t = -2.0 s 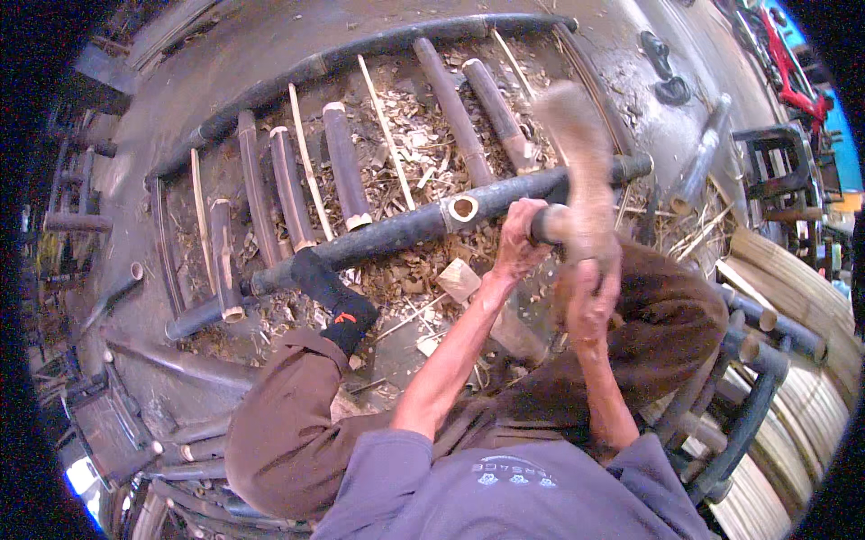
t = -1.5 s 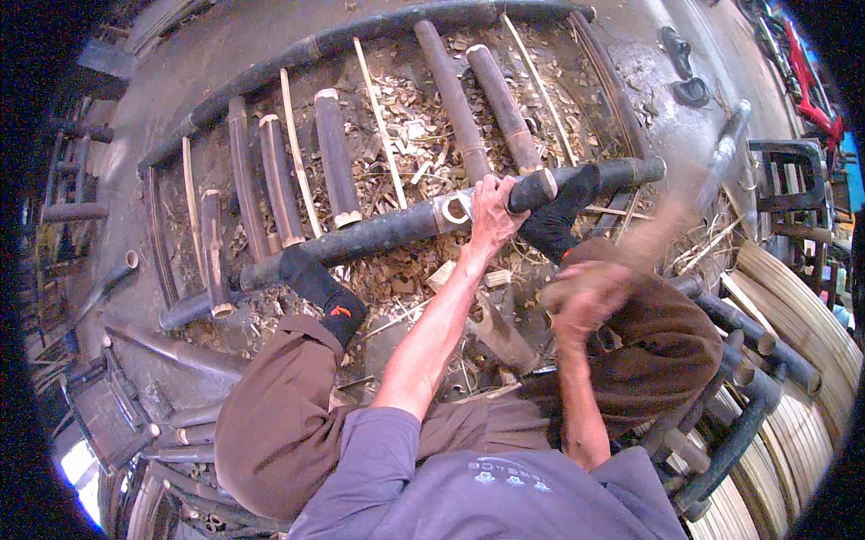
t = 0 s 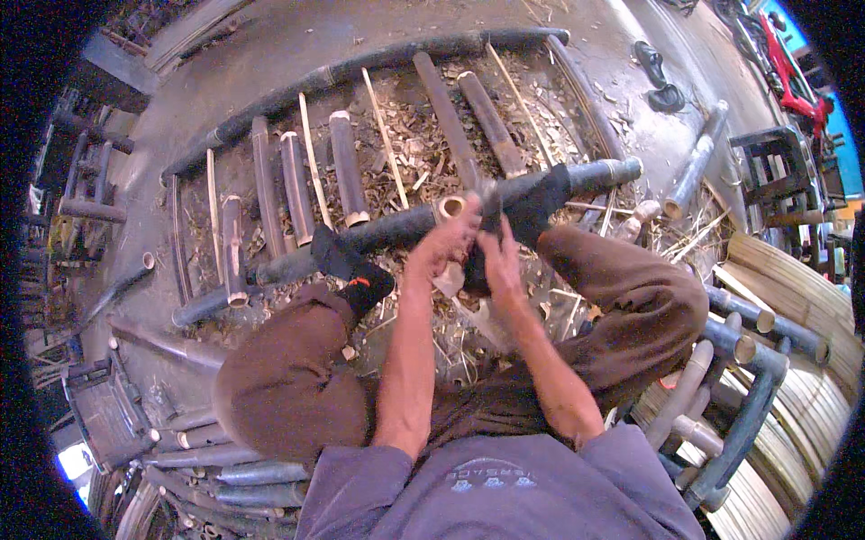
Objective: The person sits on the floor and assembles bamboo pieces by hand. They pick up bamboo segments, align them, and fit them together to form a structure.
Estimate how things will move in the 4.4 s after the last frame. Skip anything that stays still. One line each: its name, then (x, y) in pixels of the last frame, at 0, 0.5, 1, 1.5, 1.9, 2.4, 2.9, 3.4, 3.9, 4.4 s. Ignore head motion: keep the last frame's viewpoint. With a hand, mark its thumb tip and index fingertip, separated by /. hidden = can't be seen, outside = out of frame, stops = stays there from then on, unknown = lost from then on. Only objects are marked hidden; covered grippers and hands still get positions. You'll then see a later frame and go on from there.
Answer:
black-handled carving knife: (484, 243) (473, 243) (484, 199) (460, 238) (430, 234) (430, 233) (421, 235) (489, 210) (437, 241) (466, 197)
left hand: (471, 199)/(480, 227) (495, 237)/(469, 251) (468, 182)/(488, 190) (446, 225)/(474, 233) (450, 205)/(435, 226) (449, 203)/(434, 226) (451, 210)/(430, 227) (468, 193)/(486, 215) (455, 215)/(441, 235) (441, 173)/(461, 179)
right hand: (475, 238)/(495, 210) (458, 253)/(460, 248) (487, 217)/(480, 205) (474, 247)/(457, 227) (419, 222)/(426, 214) (415, 229)/(427, 218) (414, 219)/(423, 216) (479, 226)/(473, 209) (427, 228)/(441, 207) (465, 229)/(485, 188)

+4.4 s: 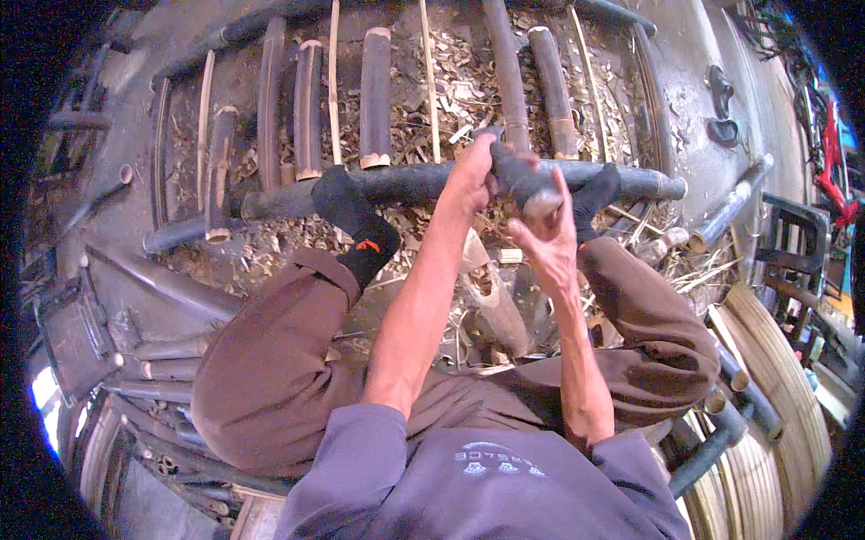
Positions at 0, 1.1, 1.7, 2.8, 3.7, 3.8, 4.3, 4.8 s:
black-handled carving knife: (519, 175) (488, 134) (487, 132) (487, 138) (449, 152) (487, 141) (481, 125) (546, 189)
left hand: (493, 135)/(516, 149) (477, 77)/(485, 80) (479, 86)/(484, 85) (520, 76)/(515, 83) (427, 136)/(418, 129) (473, 94)/(453, 89) (459, 79)/(448, 82) (596, 168)/(589, 160)
right hand: (513, 217)/(545, 173) (485, 89)/(481, 93) (491, 96)/(486, 96) (511, 89)/(506, 89) (438, 149)/(435, 131) (483, 110)/(474, 100) (470, 91)/(457, 100) (593, 172)/(578, 154)

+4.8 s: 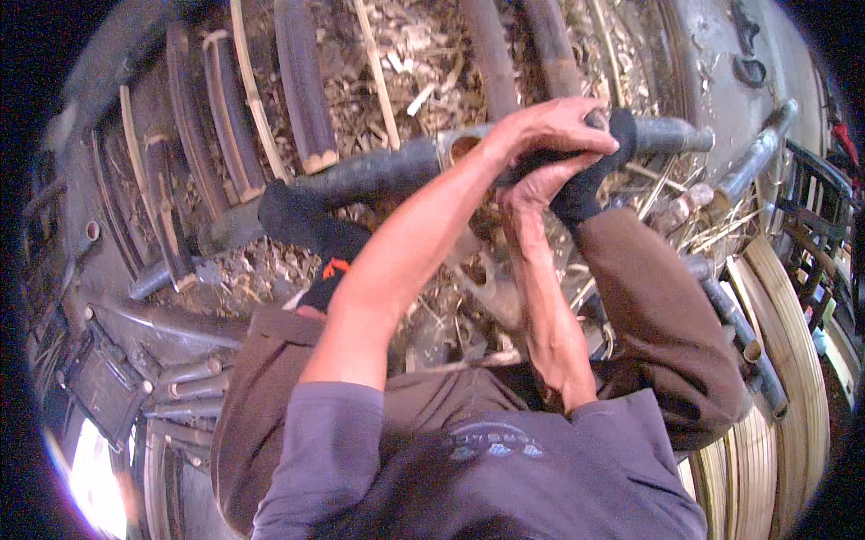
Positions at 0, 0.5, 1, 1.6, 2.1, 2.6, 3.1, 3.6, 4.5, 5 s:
black-handled carving knife: (538, 158) (408, 161) (456, 94) (521, 122) (483, 226) (502, 186) (502, 219) (501, 203) (471, 183) (472, 201)
left hand: (603, 130)/(592, 114) (351, 113)/(351, 116) (489, 37)/(496, 31) (456, 103)/(489, 141) (523, 228)/(482, 195) (516, 170)/(508, 178) (547, 199)/(500, 190) (529, 171)/(502, 194) (494, 158)/(469, 177) (470, 158)/(460, 185)
right hand: (599, 140)/(577, 108) (375, 114)/(364, 121) (478, 50)/(480, 40) (523, 145)/(579, 115) (465, 213)/(516, 173) (495, 199)/(500, 158) (505, 203)/(525, 167) (485, 196)/(495, 159) (464, 200)/(461, 152) (444, 208)/(452, 151)

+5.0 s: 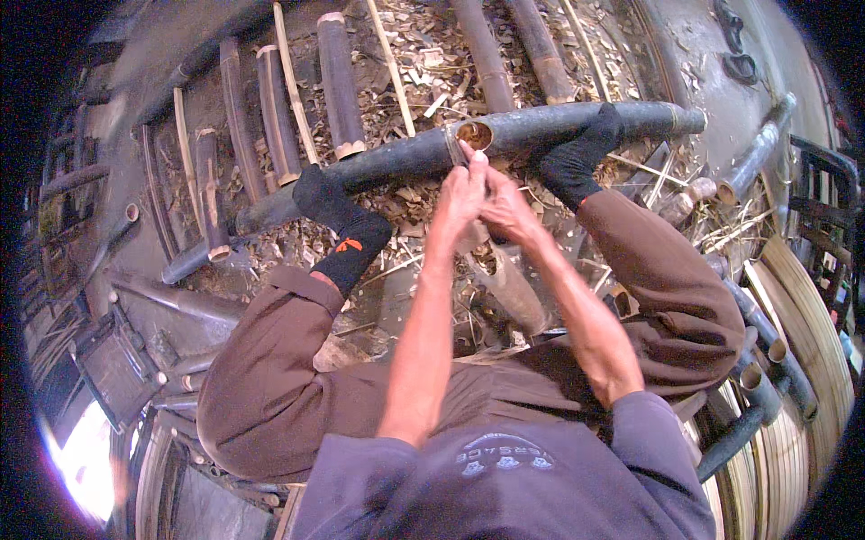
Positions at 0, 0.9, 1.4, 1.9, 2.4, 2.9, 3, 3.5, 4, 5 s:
black-handled carving knife: (482, 192) (519, 263) (645, 69) (439, 112) (500, 116) (486, 106) (454, 114) (409, 157) (515, 126) (433, 123)
left hand: (478, 151)/(473, 182) (448, 148)/(453, 126) (428, 71)/(433, 74) (379, 73)/(386, 68) (510, 43)/(518, 48) (519, 51)/(527, 61) (462, 41)/(471, 49) (359, 141)/(375, 131) (549, 71)/(557, 71) (388, 89)/(394, 93)
right hand: (456, 194)/(464, 148) (516, 297)/(522, 234) (683, 24)/outside (402, 71)/(401, 92) (512, 52)/(491, 53) (514, 57)/(505, 57) (465, 51)/(465, 55) (379, 142)/(386, 134) (540, 77)/(530, 70) (398, 91)/(399, 92)

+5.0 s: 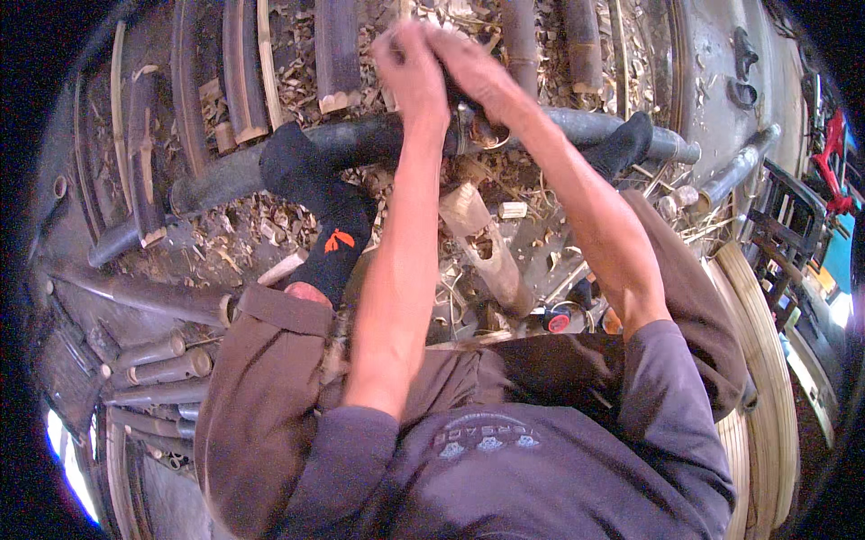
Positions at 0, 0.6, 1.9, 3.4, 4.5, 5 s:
black-handled carving knife: (451, 84) (560, 102) (527, 131) (482, 173) (432, 163) (522, 265)
short thick bamboo segment: (337, 49) (337, 49) (337, 49) (337, 49) (337, 49) outside
left hand: (403, 32)/(404, 38) (608, 60)/(577, 61) (512, 108)/(547, 126) (499, 146)/(468, 165) (434, 58)/(397, 49) (374, 22)/(376, 27)
right hand: (422, 39)/(413, 37) (594, 92)/(587, 87) (523, 151)/(518, 124) (481, 190)/(472, 144) (448, 129)/(470, 114) (512, 257)/(527, 217)

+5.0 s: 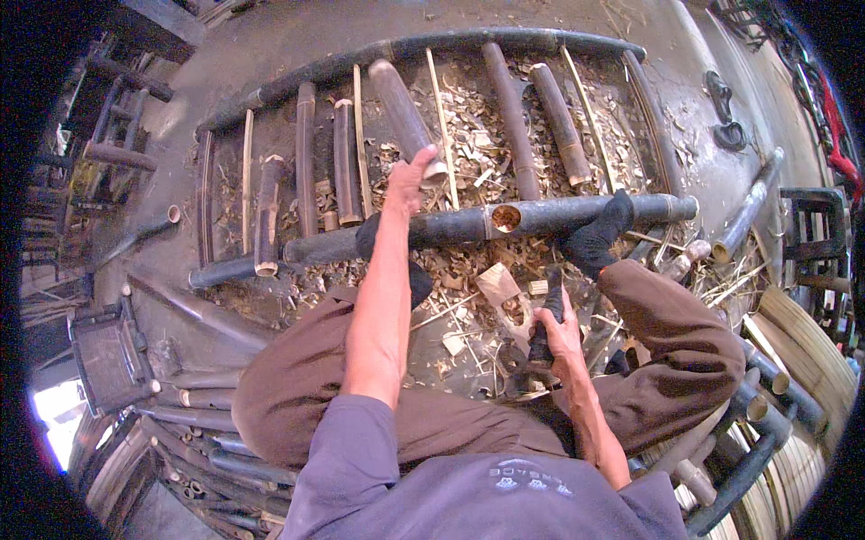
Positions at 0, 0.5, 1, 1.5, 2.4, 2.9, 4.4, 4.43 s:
black-handled carving knife: (546, 321) (534, 314) (528, 305) (538, 305) (511, 268) (548, 228) (534, 215) (533, 207)
short thick bamboo segment: (406, 119) (465, 150) (506, 167) (459, 133) (420, 133) stops
left hand: (427, 149)/(430, 154) (487, 146)/(466, 131) (535, 196)/(506, 158) (490, 143)/(447, 129) (544, 237)/(524, 256) (537, 202)/(542, 232) (516, 192)/(536, 214) (514, 188)/(534, 208)
right hand: (533, 309)/(548, 285) (522, 306)/(544, 276) (517, 307)/(538, 276) (526, 304)/(547, 275) (505, 256)/(526, 232) (536, 240)/(529, 210) (529, 232)/(524, 218) (531, 228)/(524, 215)

